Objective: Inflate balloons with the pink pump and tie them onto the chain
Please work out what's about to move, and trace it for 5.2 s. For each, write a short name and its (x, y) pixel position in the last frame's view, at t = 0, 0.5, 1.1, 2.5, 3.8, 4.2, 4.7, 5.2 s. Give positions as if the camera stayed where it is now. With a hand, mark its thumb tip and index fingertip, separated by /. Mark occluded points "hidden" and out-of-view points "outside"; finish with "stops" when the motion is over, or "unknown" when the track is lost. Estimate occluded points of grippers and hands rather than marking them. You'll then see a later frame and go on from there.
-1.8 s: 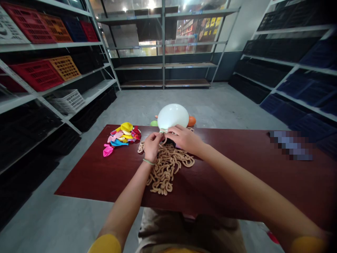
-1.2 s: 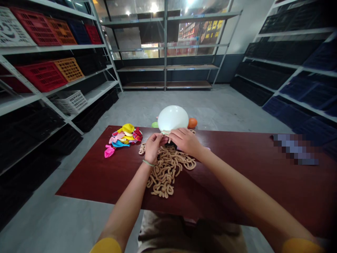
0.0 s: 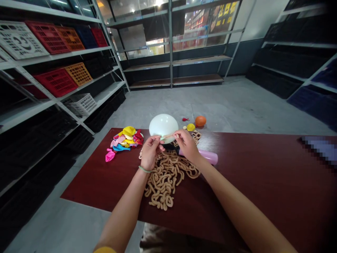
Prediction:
white balloon: (164, 126) (166, 126) (167, 126) (164, 128) (160, 130) (159, 131) (161, 129) (167, 128)
tan curved chain link: hidden hidden hidden (169, 149) (167, 152) (165, 152) (160, 148) (161, 148)
left hand: (160, 138)/(159, 138) (166, 143)/(168, 139) (172, 150)/(169, 149) (168, 149)/(168, 147) (166, 149)/(165, 146) (166, 148)/(165, 147) (161, 143)/(159, 143) (161, 144)/(160, 143)
right hand: (176, 135)/(174, 137) (176, 137)/(171, 139) (171, 142)/(168, 144) (173, 143)/(169, 147) (170, 147)/(169, 148) (170, 145)/(171, 147) (174, 141)/(173, 144) (170, 145)/(171, 145)

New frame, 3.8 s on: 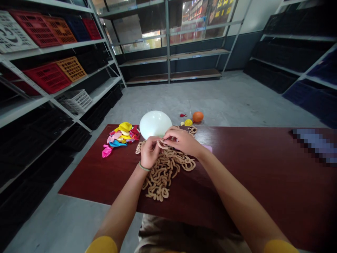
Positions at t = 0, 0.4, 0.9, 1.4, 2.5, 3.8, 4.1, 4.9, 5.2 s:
white balloon: (156, 124) (154, 126) (156, 124) (162, 123) (190, 98) hidden hidden hidden hidden
red printed balloon: (135, 134) (135, 134) (135, 134) (135, 134) (135, 134) (135, 134) (134, 135) (163, 140) (157, 140)
pink hand pump: (203, 148) (203, 148) (203, 148) (203, 148) (203, 148) (203, 148) (203, 148) (187, 153) (187, 150)
tan curved chain link: (162, 146) (161, 146) (155, 142) (157, 143) (182, 102) hidden hidden hidden hidden
left hand: (162, 143)/(161, 140) (161, 142)/(161, 141) (156, 137)/(155, 137) (156, 138)/(156, 138) (183, 123)/(181, 112) (137, 139)/(139, 138) (135, 140)/(137, 139) (155, 130)/(160, 133) (148, 131)/(153, 133)
right hand: (165, 141)/(165, 142) (166, 139)/(166, 141) (169, 135)/(168, 138) (166, 139)/(166, 140) (202, 117)/(197, 119) (155, 151)/(152, 151) (155, 153)/(152, 152) (190, 151)/(187, 141) (192, 152)/(190, 140)

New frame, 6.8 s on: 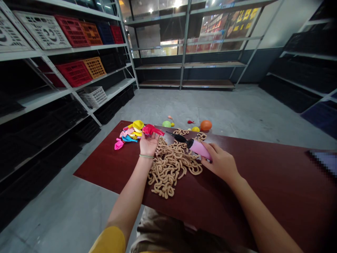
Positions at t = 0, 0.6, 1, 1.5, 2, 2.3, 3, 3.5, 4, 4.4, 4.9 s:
red printed balloon: (150, 130) (151, 130) (153, 130) (157, 131) (165, 129) (161, 134) (162, 133) (172, 132) (164, 92) (151, 106) (172, 106)
left hand: (143, 132)/(148, 127) (144, 132)/(149, 128) (146, 132)/(152, 128) (148, 131)/(157, 127) (157, 131)/(167, 133) (164, 132)/(170, 129) (167, 129)/(174, 128) (182, 123)/(185, 130) (182, 107)/(181, 117) (170, 117)/(168, 124) (190, 122)/(189, 130)
right hand: (205, 156)/(203, 142) (203, 157)/(201, 143) (203, 157)/(201, 143) (201, 157)/(199, 144) (203, 155)/(202, 142) (199, 157)/(198, 144) (195, 156)/(196, 143) (200, 156)/(203, 146) (198, 155)/(203, 145) (196, 157)/(198, 148) (199, 156)/(202, 147)

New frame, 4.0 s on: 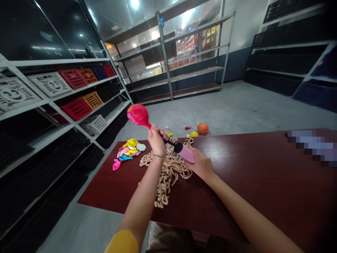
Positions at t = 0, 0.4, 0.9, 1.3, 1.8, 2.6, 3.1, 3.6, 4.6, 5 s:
red printed balloon: (138, 115) (133, 127) (149, 123) (123, 112) (132, 120) (125, 105) (151, 115) (138, 119) (141, 140) (133, 134)
left hand: (154, 123)/(157, 130) (150, 132)/(150, 138) (166, 132)/(167, 139) (143, 120)/(143, 126) (151, 127)/(151, 133) (146, 115)/(147, 122) (167, 126)/(169, 132) (156, 126)/(158, 131) (156, 139)/(157, 142) (154, 136)/(155, 140)

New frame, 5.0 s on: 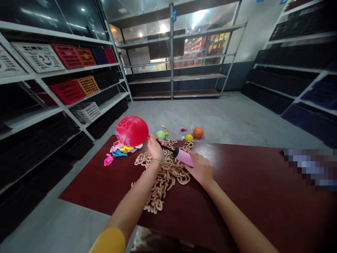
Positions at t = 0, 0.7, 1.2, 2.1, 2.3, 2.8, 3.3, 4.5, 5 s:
red printed balloon: (132, 131) (133, 123) (116, 119) (134, 119) (154, 115) (125, 120) (108, 108) (153, 121) (118, 114)
left hand: (154, 135)/(155, 139) (156, 128)/(159, 134) (141, 118)/(142, 124) (158, 128)/(160, 134) (164, 132)/(166, 139) (150, 126)/(152, 133) (145, 113)/(148, 122) (170, 131)/(172, 138) (149, 123)/(150, 129)

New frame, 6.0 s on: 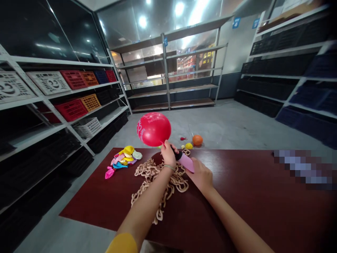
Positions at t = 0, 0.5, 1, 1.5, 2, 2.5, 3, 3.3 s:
red printed balloon: (154, 129) (124, 121) (128, 117) (150, 131) (126, 117) (144, 122) (116, 135) (145, 136)
pink hand pump: (186, 162) (183, 162) (183, 163) (184, 162) (183, 162) (183, 162) (181, 166) (178, 169)
left hand: (167, 140)/(170, 146) (152, 129)/(154, 135) (150, 129)/(152, 135) (166, 140)/(168, 147) (153, 129)/(155, 134) (157, 137)/(161, 142) (139, 144)/(142, 149) (156, 153)/(158, 157)
right hand: (188, 167)/(191, 160) (187, 168)/(189, 159) (186, 168)/(188, 160) (187, 168)/(189, 160) (187, 167)/(188, 159) (187, 168)/(188, 160) (183, 171)/(184, 160) (180, 173)/(179, 163)

